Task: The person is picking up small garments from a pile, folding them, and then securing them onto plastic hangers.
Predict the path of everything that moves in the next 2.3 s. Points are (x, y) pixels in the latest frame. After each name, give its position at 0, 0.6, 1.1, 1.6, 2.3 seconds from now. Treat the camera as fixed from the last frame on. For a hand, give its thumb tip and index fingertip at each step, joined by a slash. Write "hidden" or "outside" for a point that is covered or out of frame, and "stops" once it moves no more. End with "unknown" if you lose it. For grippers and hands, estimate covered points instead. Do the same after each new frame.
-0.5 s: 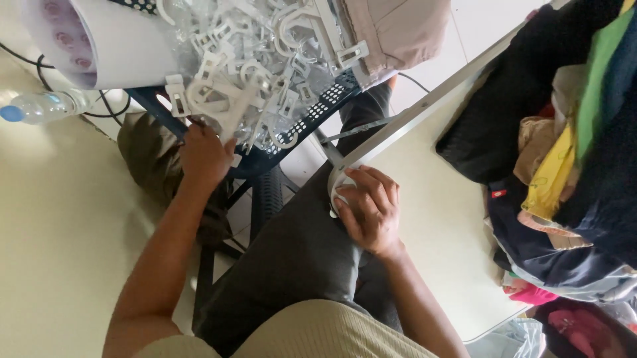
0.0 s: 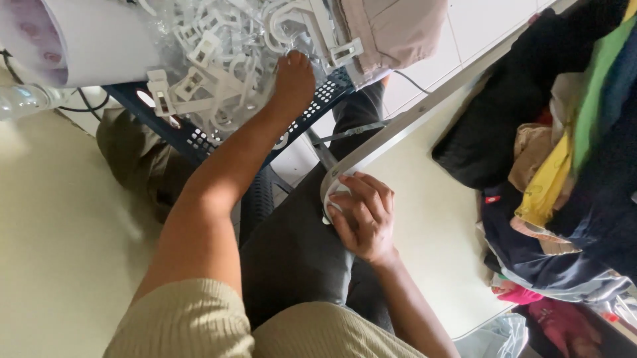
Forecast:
pile of white plastic clip hangers: (234, 65) (225, 69) (231, 70) (223, 72) (240, 70)
left hand: (302, 77)/(298, 69) (297, 43)/(293, 39) (305, 65)/(302, 56) (307, 43)/(305, 32) (293, 108)/(305, 98)

